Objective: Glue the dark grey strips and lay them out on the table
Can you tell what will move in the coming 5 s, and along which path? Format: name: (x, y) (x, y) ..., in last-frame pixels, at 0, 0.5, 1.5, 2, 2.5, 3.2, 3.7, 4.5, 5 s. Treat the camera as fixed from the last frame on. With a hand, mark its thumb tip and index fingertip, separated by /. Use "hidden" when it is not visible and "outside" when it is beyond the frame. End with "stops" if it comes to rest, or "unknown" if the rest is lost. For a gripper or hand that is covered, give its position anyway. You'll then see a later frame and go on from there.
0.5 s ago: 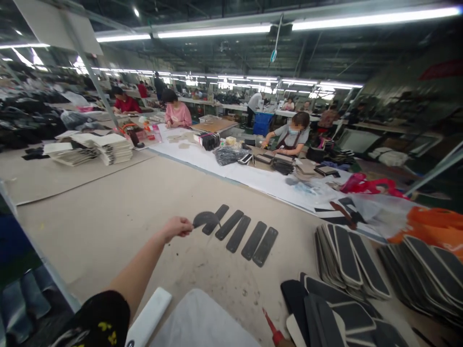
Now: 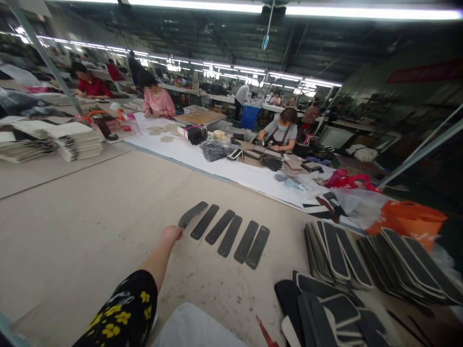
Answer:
glue bottle with red nozzle: hidden outside hidden hidden outside (234, 344) (226, 336) outside (233, 344)
dark grey strip: (320, 323) (320, 323) outside outside (248, 333) (233, 319) (233, 313) stops
left hand: (183, 229)/(183, 232) (189, 229)/(185, 238) outside outside (207, 302)/(206, 309) (199, 326)/(205, 321) stops

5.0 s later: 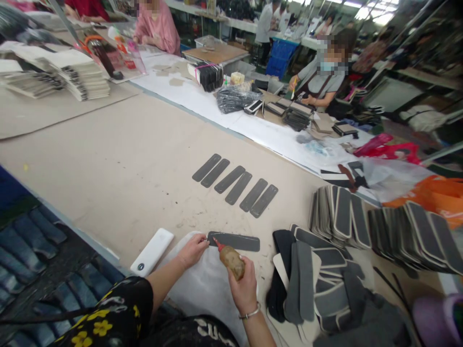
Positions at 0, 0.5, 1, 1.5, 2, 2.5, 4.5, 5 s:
glue bottle with red nozzle: (231, 260) (262, 270) (233, 259) (227, 261) (246, 270) (275, 276) hidden hidden
dark grey strip: (234, 241) (233, 241) (234, 242) (233, 241) (232, 241) (232, 241) (192, 146) (194, 161)
left hand: (206, 246)/(210, 246) (207, 246)/(210, 246) (207, 245)/(210, 246) (207, 244)/(209, 244) (206, 244)/(207, 246) (206, 244)/(207, 246) (181, 157)/(176, 159) (187, 163)/(184, 162)
right hand: (232, 268)/(239, 258) (261, 279)/(273, 272) (233, 267)/(241, 256) (229, 268)/(236, 257) (247, 279)/(255, 268) (274, 283)/(287, 278) unknown

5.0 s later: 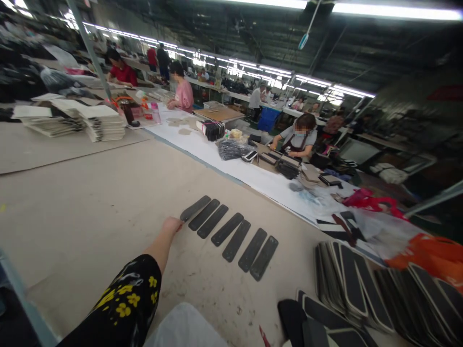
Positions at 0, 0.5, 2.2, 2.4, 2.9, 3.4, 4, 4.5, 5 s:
dark grey strip: (318, 335) (318, 335) (242, 326) (233, 326) stops
left hand: (188, 213)/(185, 210) (202, 221)/(197, 224) (218, 323)/(213, 327) (199, 326)/(199, 322) (197, 331)/(200, 334) stops

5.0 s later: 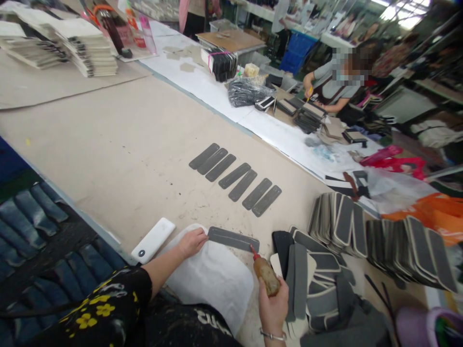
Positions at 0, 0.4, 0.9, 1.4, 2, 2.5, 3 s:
glue bottle with red nozzle: (265, 274) (231, 256) (228, 259) (252, 274) (274, 274) (272, 282) (270, 277)
right hand: (261, 279)/(275, 276) (231, 262)/(242, 254) (227, 267)/(237, 257) (252, 281)/(263, 274) (273, 281)/(285, 277) (270, 288)/(281, 285) (270, 284)/(281, 279)

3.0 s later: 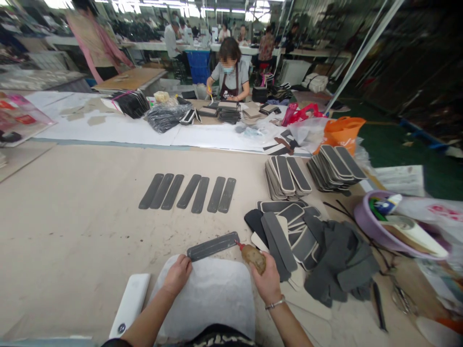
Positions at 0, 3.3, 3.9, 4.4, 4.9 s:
glue bottle with red nozzle: (252, 256) hidden hidden (171, 205) (153, 198)
dark grey strip: (213, 246) (137, 187) (129, 194) stops
left hand: (190, 262)/(191, 265) (126, 204)/(128, 204) (125, 208)/(123, 209) (123, 210)/(122, 210) (121, 209)/(119, 211)

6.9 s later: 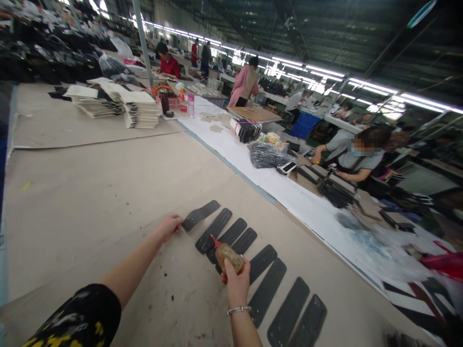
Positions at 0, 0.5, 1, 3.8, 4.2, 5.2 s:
dark grey strip: (200, 214) (201, 217) (199, 219) (207, 231) stops
left hand: (185, 222)/(182, 222) (184, 227)/(187, 223) (179, 228)/(183, 226) outside unknown

